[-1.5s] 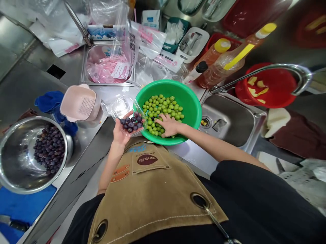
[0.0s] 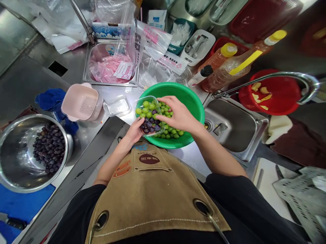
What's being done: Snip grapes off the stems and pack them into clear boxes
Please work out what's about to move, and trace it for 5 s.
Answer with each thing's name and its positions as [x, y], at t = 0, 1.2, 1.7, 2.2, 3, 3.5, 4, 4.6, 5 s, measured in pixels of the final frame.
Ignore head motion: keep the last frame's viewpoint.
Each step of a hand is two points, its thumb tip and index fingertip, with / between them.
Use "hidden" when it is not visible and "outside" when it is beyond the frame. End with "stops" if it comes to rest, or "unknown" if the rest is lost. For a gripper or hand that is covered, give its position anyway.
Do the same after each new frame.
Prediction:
clear plastic clamshell box: [149, 116] [77, 212] outside outside outside outside [69, 235] [116, 143] [115, 140]
left hand: [146, 118]/[149, 114] [78, 220]/[73, 213] outside outside outside unknown
right hand: [157, 116]/[155, 103] [165, 125]/[168, 121] [103, 229]/[102, 208] outside outside/[113, 243] [108, 207]/[108, 199] [153, 123]/[151, 119] [111, 140]/[109, 136] [144, 111]/[142, 106]

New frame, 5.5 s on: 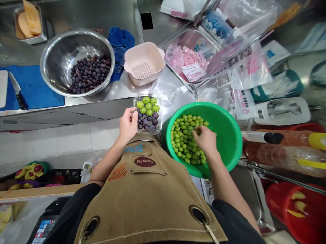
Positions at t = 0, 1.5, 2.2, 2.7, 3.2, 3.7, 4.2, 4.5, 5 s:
clear plastic clamshell box: [148, 113] [135, 112] [83, 136] [36, 208] outside outside outside outside outside
left hand: [137, 111]/[137, 110] [122, 114]/[123, 113] [70, 145]/[78, 139] [23, 232]/[33, 222] outside outside outside outside outside
right hand: [191, 130]/[191, 128] [139, 121]/[138, 119] [71, 124]/[73, 122] [6, 219]/[11, 201] outside [62, 230]/[69, 219] [66, 223]/[72, 213] [65, 221]/[73, 209] [74, 195]/[75, 195]

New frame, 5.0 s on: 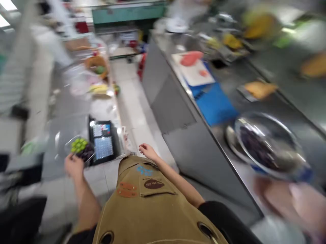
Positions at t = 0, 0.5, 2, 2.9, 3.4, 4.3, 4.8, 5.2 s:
clear plastic clamshell box: [80, 149] hidden [269, 180] [269, 180] [270, 182] [304, 218] [300, 216] [300, 216]
pink plastic colander basket: [303, 203] [303, 203] [303, 203] outside outside stops
right hand: [139, 148]/[139, 149] [194, 169]/[192, 167] [267, 197]/[259, 197] [289, 241]/[275, 237] outside/[280, 243] outside outside outside

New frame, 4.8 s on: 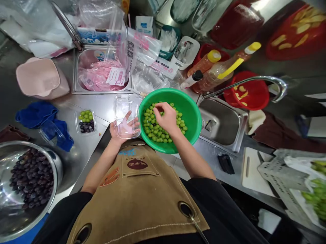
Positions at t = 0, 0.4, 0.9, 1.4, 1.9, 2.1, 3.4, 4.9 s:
clear plastic clamshell box: [127, 117] [122, 115] [110, 113] [106, 115] [102, 117] [102, 116] [95, 112] [102, 112]
left hand: [117, 119]/[131, 112] [113, 117]/[128, 109] [107, 117]/[117, 104] [99, 116]/[113, 105] [93, 117]/[109, 106] [94, 117]/[109, 106] [84, 110]/[105, 99] [93, 110]/[109, 101]
right hand: [152, 110]/[149, 109] [146, 116]/[147, 113] [115, 127]/[116, 123] [152, 115]/[152, 108] [151, 111]/[152, 106] [152, 107]/[155, 103] [155, 110]/[157, 103] [102, 120]/[104, 118]

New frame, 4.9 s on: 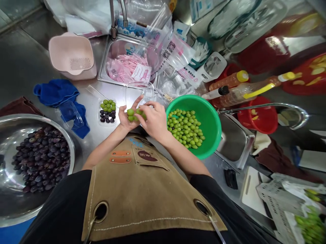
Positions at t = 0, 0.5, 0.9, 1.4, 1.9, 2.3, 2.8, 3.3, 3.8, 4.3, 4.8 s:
clear plastic clamshell box: [139, 105] [133, 102] [135, 104] [138, 102] [134, 102] [133, 102] [136, 103] [138, 104] [137, 101] [126, 102] [37, 189]
left hand: [126, 101]/[140, 95] [122, 100]/[138, 93] [125, 100]/[140, 94] [126, 101]/[140, 94] [124, 99]/[138, 91] [121, 97]/[137, 91] [124, 99]/[141, 96] [125, 98]/[141, 95] [126, 100]/[140, 94] [112, 103]/[127, 93] [27, 211]/[33, 177]
right hand: [135, 113]/[136, 111] [173, 116]/[173, 110] [174, 120]/[174, 118] [163, 110]/[163, 100] [150, 110]/[146, 102] [182, 122]/[185, 116] [175, 128]/[177, 124] [179, 120]/[182, 117] [139, 107]/[138, 96] [136, 111]/[124, 99] [54, 142]/[49, 141]

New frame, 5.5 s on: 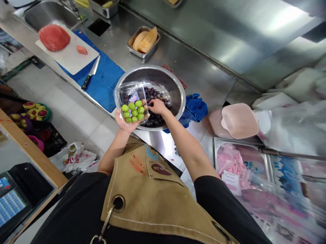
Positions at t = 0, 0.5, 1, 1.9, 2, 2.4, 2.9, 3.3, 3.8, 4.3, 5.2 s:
clear plastic clamshell box: [132, 104] [130, 100] [135, 99] [138, 102] [136, 102] [135, 103] [135, 103] [137, 103] [139, 104] [140, 106] [142, 107]
left hand: [122, 103]/[135, 95] [120, 101]/[134, 93] [124, 100]/[138, 93] [127, 104]/[138, 96] [124, 103]/[138, 95] [123, 103]/[137, 95] [125, 100]/[137, 96] [128, 102]/[141, 97] [129, 105]/[140, 100] [130, 105]/[141, 102] [133, 107]/[141, 105]
right hand: [147, 107]/[148, 105] [147, 106]/[147, 106] [144, 110]/[146, 111] [156, 99]/[155, 91] [156, 103]/[158, 97] [152, 116]/[155, 110] [153, 120]/[153, 115] [153, 93]/[155, 82] [143, 89]/[140, 80] [145, 99]/[141, 91] [144, 97]/[142, 89]

